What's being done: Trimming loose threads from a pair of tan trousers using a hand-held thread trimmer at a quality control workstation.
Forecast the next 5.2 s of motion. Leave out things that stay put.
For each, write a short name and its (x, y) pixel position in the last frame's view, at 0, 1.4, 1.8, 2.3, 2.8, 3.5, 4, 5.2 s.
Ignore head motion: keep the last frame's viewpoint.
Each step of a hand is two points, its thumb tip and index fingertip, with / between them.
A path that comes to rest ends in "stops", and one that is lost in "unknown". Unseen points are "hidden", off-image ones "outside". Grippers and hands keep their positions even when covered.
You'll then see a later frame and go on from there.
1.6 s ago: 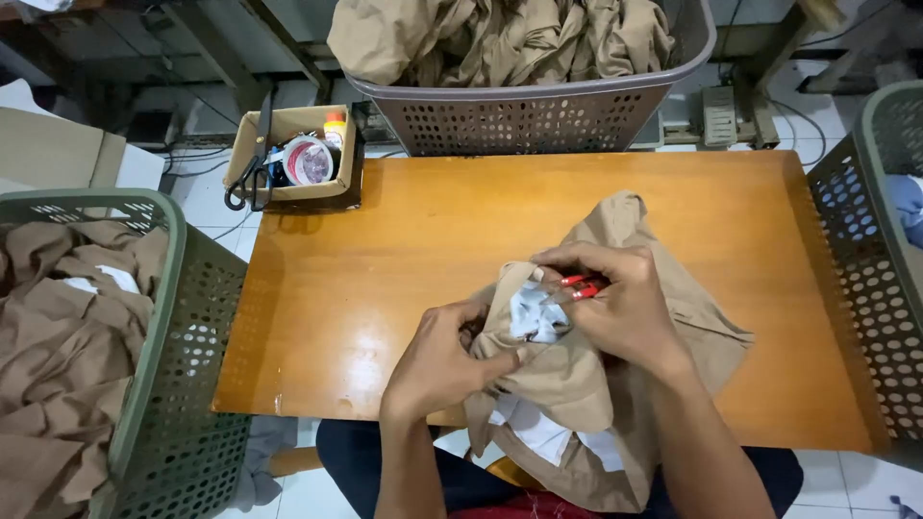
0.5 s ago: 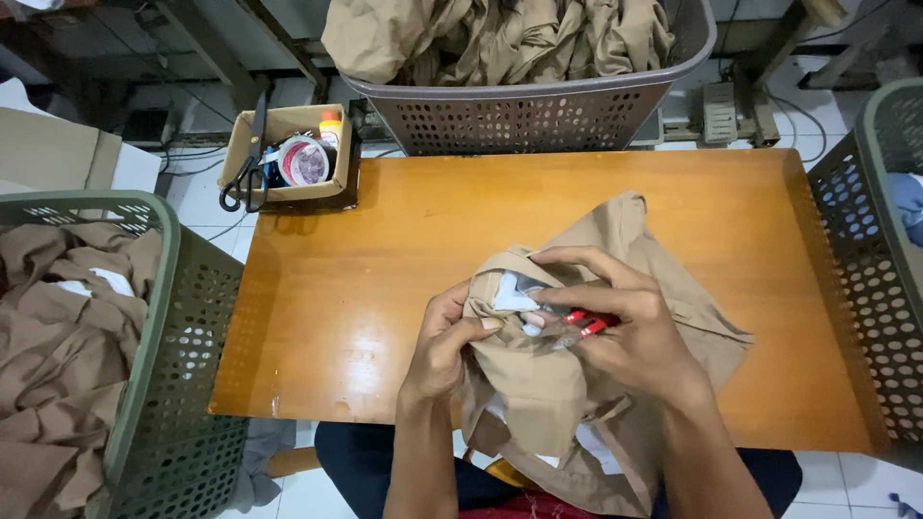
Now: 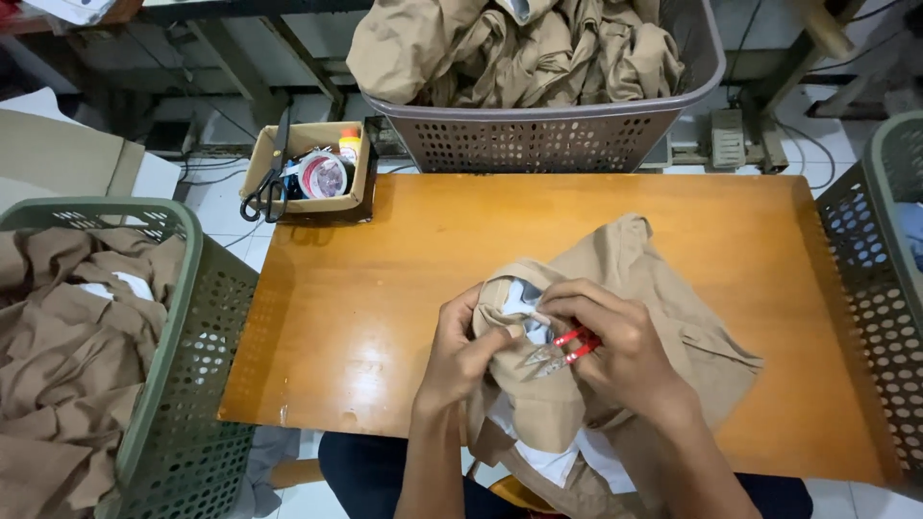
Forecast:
red thread snips: (562, 350) (608, 327) (616, 336) (618, 330) (621, 321) (582, 347) stops
left hand: (518, 333)/(519, 318) (546, 328)/(534, 339) (543, 340)/(535, 346) (558, 326)/(554, 314) (554, 336)/(544, 334) (561, 352)/(559, 338) stops
right hand: (547, 312)/(537, 315) (557, 334)/(543, 308) (554, 336)/(547, 329) (568, 319)/(561, 314) (611, 332)/(588, 296) (599, 358)/(585, 323) (591, 363)/(577, 328) (591, 360)/(571, 332)

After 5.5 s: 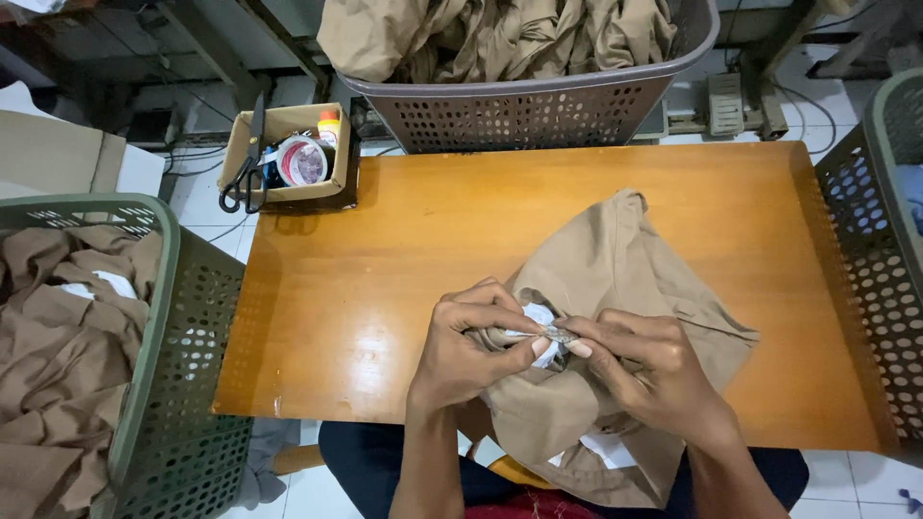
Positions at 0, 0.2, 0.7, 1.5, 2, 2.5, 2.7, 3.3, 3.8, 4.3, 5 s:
red thread snips: (565, 337) (564, 337) (565, 336) (609, 303) (591, 286) (593, 281) (596, 282) (610, 304) (611, 337) (574, 367) (591, 359)
left hand: (547, 339)/(546, 328) (547, 339)/(544, 328) (546, 337)/(542, 326) (534, 330)/(532, 315) (506, 311)/(518, 294) (525, 327)/(535, 302) (527, 320)/(536, 303) (540, 317)/(545, 307) (534, 311)/(537, 309) (526, 314)/(531, 295) (527, 316)/(523, 306)
right hand: (579, 345)/(560, 321) (578, 346)/(559, 319) (576, 345)/(558, 315) (554, 331)/(560, 272) (563, 285)/(554, 277) (552, 282)/(549, 273) (552, 284)/(547, 272) (566, 302)/(553, 282) (564, 330)/(562, 311) (554, 327)/(556, 331) (553, 336)/(556, 316)

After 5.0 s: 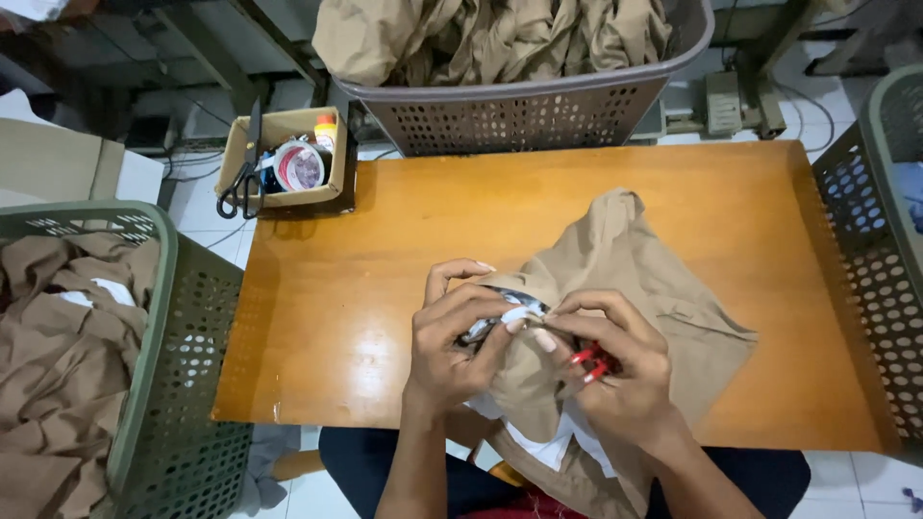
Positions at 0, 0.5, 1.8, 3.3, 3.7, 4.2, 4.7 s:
red thread snips: (587, 363) (598, 352) (598, 323) (664, 311) (653, 316) (606, 361) (612, 388)
left hand: (521, 321)/(518, 310) (527, 321)/(531, 304) (532, 329)/(532, 320) (593, 337)/(566, 301) (579, 324)/(561, 314) (554, 327)/(549, 313) (544, 339)/(549, 327)
right hand: (549, 340)/(552, 320) (557, 327)/(550, 311) (556, 295)/(555, 303) (608, 287)/(593, 293) (601, 292)/(587, 304) (578, 336)/(573, 310) (583, 352)/(592, 334)

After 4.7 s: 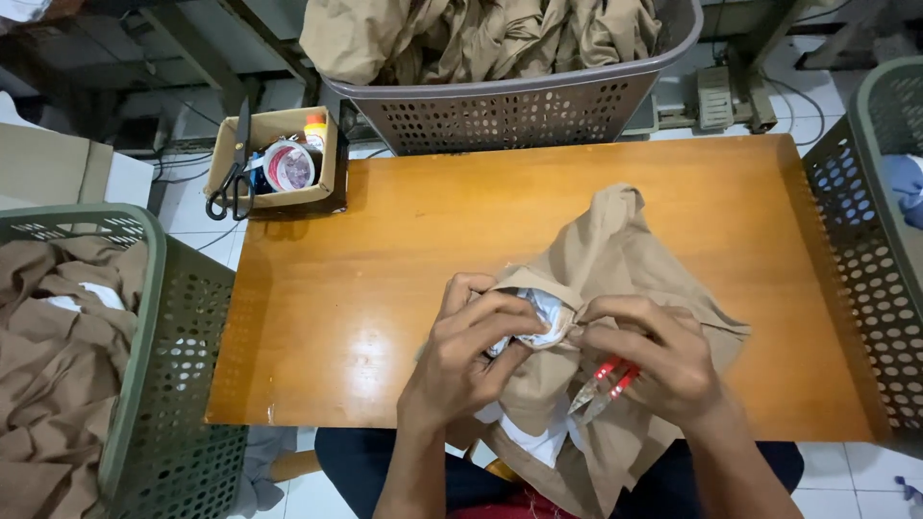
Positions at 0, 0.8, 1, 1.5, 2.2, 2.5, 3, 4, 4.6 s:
red thread snips: (604, 386) (580, 370) (579, 372) (592, 363) (575, 359) (583, 343) (569, 324) (597, 325) (570, 378)
left hand: (537, 338)/(541, 326) (530, 315)/(521, 322) (527, 315)/(523, 309) (523, 316)/(536, 299) (521, 326)/(543, 296) (524, 337)/(537, 291) (527, 331)/(521, 323) (521, 304)/(523, 294) (507, 306)/(512, 287)
right hand: (576, 350)/(584, 333) (559, 320)/(555, 325) (557, 328)/(557, 328) (555, 319)/(551, 322) (567, 329)/(558, 325) (551, 316)/(550, 323) (540, 309)/(541, 323) (552, 336)/(542, 308) (556, 329)/(550, 315)

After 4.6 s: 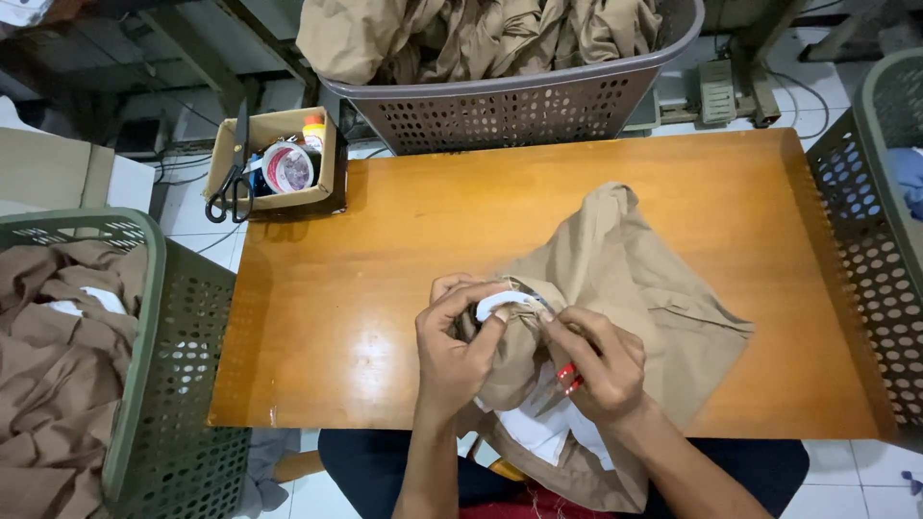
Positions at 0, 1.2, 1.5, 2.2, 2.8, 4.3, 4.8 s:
red thread snips: (568, 379) (612, 359) (599, 340) (574, 346) (586, 334) (589, 322) (568, 328)
left hand: (505, 308)/(509, 288) (526, 326)/(518, 333) (529, 318)/(523, 331) (525, 319)/(513, 330) (523, 308)/(515, 321) (530, 333)/(527, 314) (524, 324)/(521, 304)
right hand: (553, 330)/(548, 316) (551, 326)/(548, 316) (542, 324)/(533, 314) (542, 314)/(534, 324) (541, 304)/(539, 318) (545, 297)/(539, 309) (572, 342)/(560, 297)

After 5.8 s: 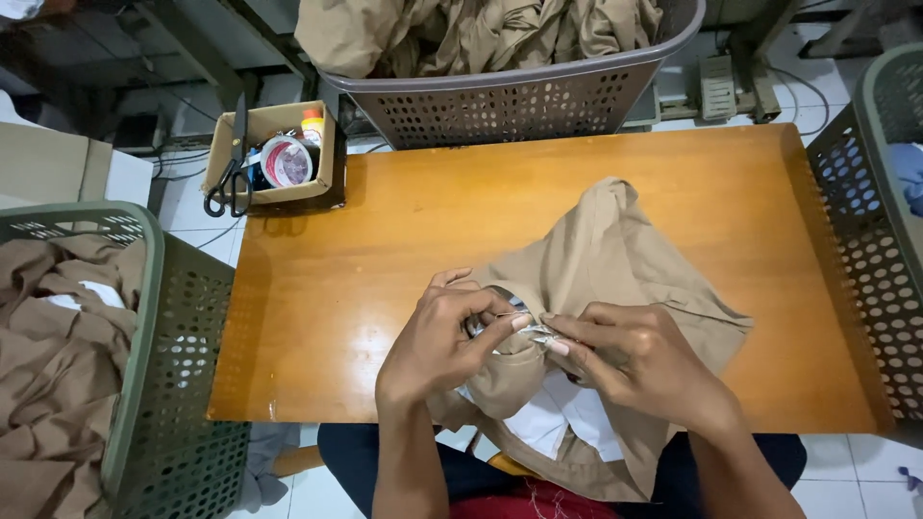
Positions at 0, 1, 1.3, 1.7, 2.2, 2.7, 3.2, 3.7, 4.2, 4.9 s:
red thread snips: (554, 339) (552, 333) (551, 333) (563, 332) (540, 318) (531, 308) (529, 304) (535, 302) (543, 346) (576, 323)
left hand: (524, 323)/(512, 331) (527, 315)/(523, 316) (527, 314)/(520, 317) (519, 303)/(519, 302) (511, 290)/(512, 281) (509, 290)/(510, 282) (509, 288)/(509, 279) (509, 280)/(510, 271) (469, 347)/(471, 347) (522, 376)/(497, 332)
right hand: (561, 353)/(545, 318) (558, 334)/(535, 316) (554, 333)/(532, 320) (557, 337)/(532, 314) (536, 323)/(519, 308) (518, 312)/(507, 313) (516, 313)/(509, 316) (518, 306)/(515, 315) (533, 367)/(519, 345) (542, 336)/(537, 336)

